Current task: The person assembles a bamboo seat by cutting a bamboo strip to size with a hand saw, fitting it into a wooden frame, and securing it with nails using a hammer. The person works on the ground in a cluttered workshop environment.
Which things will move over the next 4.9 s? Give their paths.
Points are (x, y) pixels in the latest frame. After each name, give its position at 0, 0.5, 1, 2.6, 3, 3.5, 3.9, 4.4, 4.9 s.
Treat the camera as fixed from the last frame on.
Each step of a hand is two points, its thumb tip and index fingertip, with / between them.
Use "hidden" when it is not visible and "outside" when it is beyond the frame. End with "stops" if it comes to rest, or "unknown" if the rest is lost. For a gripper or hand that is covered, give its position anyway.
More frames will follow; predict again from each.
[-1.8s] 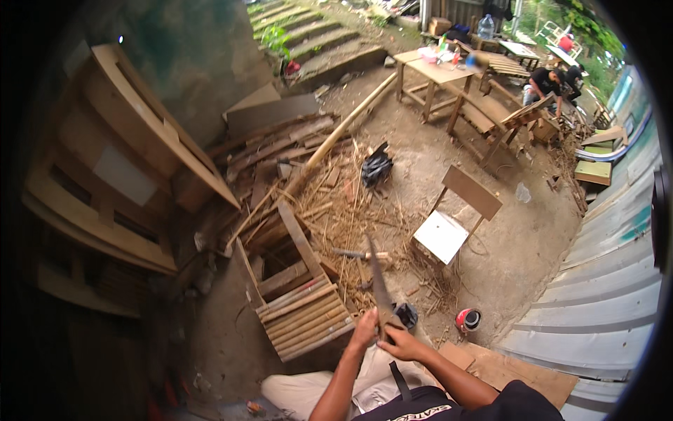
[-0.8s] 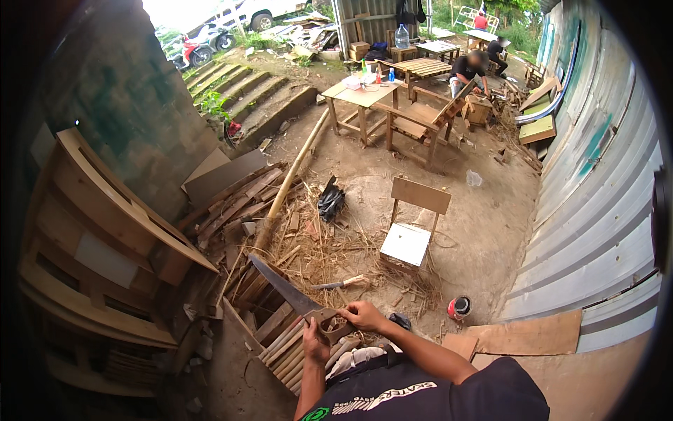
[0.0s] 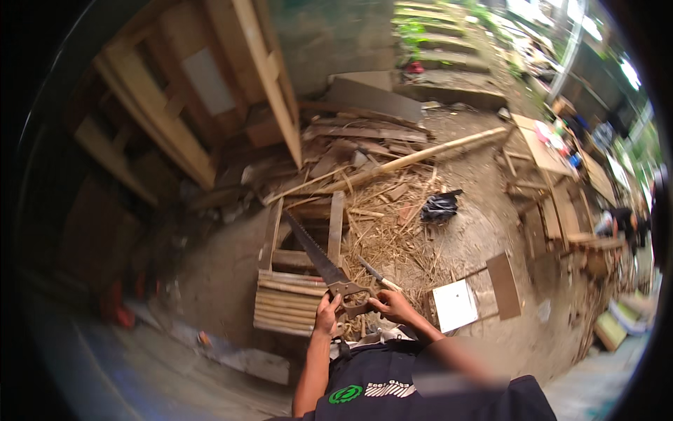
hand saw: (327, 268) (355, 295) (362, 247) (307, 219) stops
bamboo strip: (291, 288) (291, 288) (291, 288) (314, 290) (312, 288) (301, 279) (297, 274) stops
left hand: (340, 294)/(341, 287) (371, 311)/(373, 309) (329, 306)/(334, 303) (327, 295)/(318, 294) (346, 290)/(315, 290) (334, 284)/(316, 284) (336, 281)/(319, 282) stops
right hand: (370, 299)/(376, 304) (398, 299)/(403, 310) (391, 250)/(395, 264) (327, 214)/(325, 206) (323, 216)/(322, 206) (304, 282)/(303, 274) (301, 276)/(298, 270) stops

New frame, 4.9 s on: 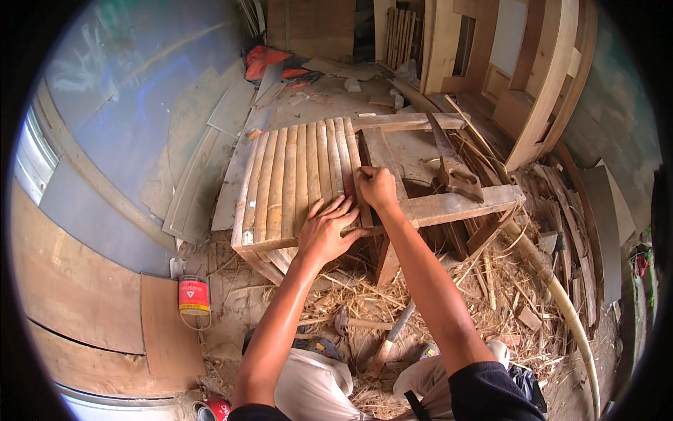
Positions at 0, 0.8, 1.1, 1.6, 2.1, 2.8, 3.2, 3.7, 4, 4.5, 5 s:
bamboo strip: (356, 166) (356, 167) (356, 165) (359, 180) stops
left hand: (362, 231)/(355, 208) (361, 235)/(354, 203) (362, 235)/(356, 210) (354, 241)/(354, 208) (306, 320)/(297, 307) (261, 345)/(257, 341) (259, 346)/(254, 335) (267, 343)/(256, 335) (266, 343)/(257, 338) (266, 343)/(261, 341) (261, 342)/(260, 342)
right hand: (359, 171)/(361, 171) (358, 171)/(361, 173) (358, 171)/(360, 174) (390, 179)/(393, 165) (356, 326)/(362, 311) (319, 342)/(318, 337) (321, 331)/(320, 325) (320, 329)/(319, 324) (319, 329)/(318, 325) (303, 337)/(302, 332) (321, 326)/(320, 323)

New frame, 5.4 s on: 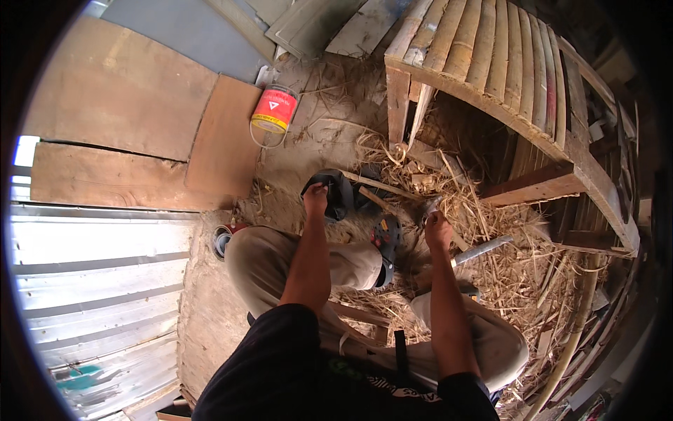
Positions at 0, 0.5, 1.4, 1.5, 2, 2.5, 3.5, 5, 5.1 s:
claw hammer: (444, 223) (444, 223) (444, 223) (441, 217) (445, 227) (517, 279) (531, 267) (627, 174) (620, 170)
small nail: hidden hidden (328, 181) (342, 187) (420, 153) (578, 124) (559, 127) stops
left hand: (325, 186)/(323, 183) (332, 191)/(330, 184) (335, 177)/(337, 178) (347, 180)/(349, 181) (410, 152)/(413, 140) (566, 120)/(562, 114) (547, 124)/(544, 120) (554, 128)/(554, 123) (551, 127)/(550, 123)
right hand: (431, 216)/(432, 216) (393, 206)/(393, 201) (433, 211)/(440, 204) (433, 226)/(446, 213) (435, 228)/(442, 222) (492, 266)/(494, 273) (500, 256)/(494, 269) (591, 162)/(579, 181) (587, 158)/(577, 177)

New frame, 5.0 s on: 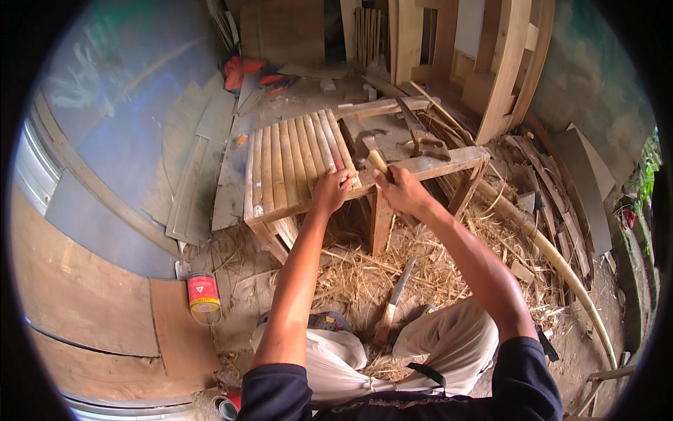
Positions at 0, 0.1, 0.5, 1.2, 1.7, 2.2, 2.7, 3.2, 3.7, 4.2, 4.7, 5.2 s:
claw hammer: (377, 160) (374, 164) (376, 161) (409, 215) (404, 228) (402, 214) (399, 218) (397, 211) (383, 179) (372, 170) (368, 141) (368, 160)
left hand: (355, 177)/(355, 174) (354, 179)/(354, 176) (354, 179)/(354, 176) (344, 157)/(342, 150) (350, 159)/(343, 144) (352, 158)/(343, 142) (352, 157)/(343, 140) (352, 158)/(343, 142) (352, 153)/(346, 142) (351, 154)/(343, 140) (354, 156)/(343, 141) (349, 165)/(344, 141)
right hand: (374, 174)/(385, 187) (371, 175)/(383, 186) (373, 176)/(385, 185) (405, 224)/(405, 239) (401, 240)/(399, 251) (400, 228)/(401, 239) (394, 228)/(394, 240) (393, 223)/(393, 235) (381, 194)/(388, 204) (373, 181)/(386, 189) (371, 158)/(384, 168) (372, 171)/(385, 178)

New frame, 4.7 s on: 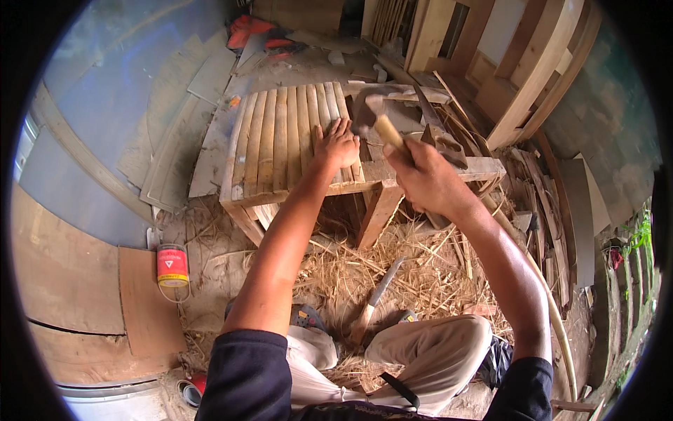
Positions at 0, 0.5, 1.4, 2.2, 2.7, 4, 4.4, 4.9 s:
claw hammer: (388, 132) (382, 154) (394, 134) (448, 80) (488, 57) (371, 284) (318, 318) (321, 319)
left hand: (359, 140)/(349, 121) (351, 150)/(349, 122) (358, 145)/(349, 125) (355, 134)/(351, 121) (352, 132)/(346, 118) (351, 192)/(347, 167) (246, 308)/(244, 310) (261, 322)/(258, 320)
right hand: (388, 154)/(399, 168) (384, 169)/(397, 179) (391, 164)/(404, 177) (431, 131)/(433, 156) (481, 107)/(464, 137) (366, 291)/(369, 300) (309, 326)/(321, 332) (314, 331)/(324, 335)

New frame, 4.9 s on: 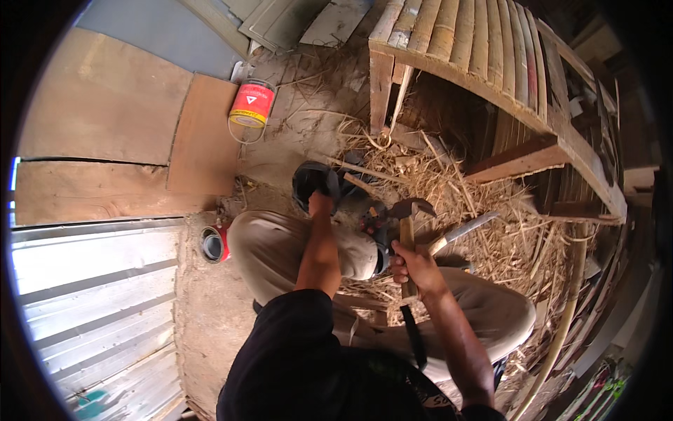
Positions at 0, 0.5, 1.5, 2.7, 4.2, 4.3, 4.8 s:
claw hammer: (407, 232) (415, 231) (417, 228) (483, 192) (550, 45) (553, 46) (542, 27)
left hand: (325, 196)/(322, 192) (326, 193)/(321, 189) (305, 178)/(300, 174) (402, 94)/(402, 83) (497, 31)/(497, 25) (497, 34)/(497, 26) (497, 39)/(495, 31)
right hand: (393, 241)/(401, 250) (403, 243)/(408, 251) (405, 240)/(410, 249) (460, 211)/(458, 218) (556, 47)/(553, 62) (554, 47)/(554, 64) (543, 27)/(550, 41)

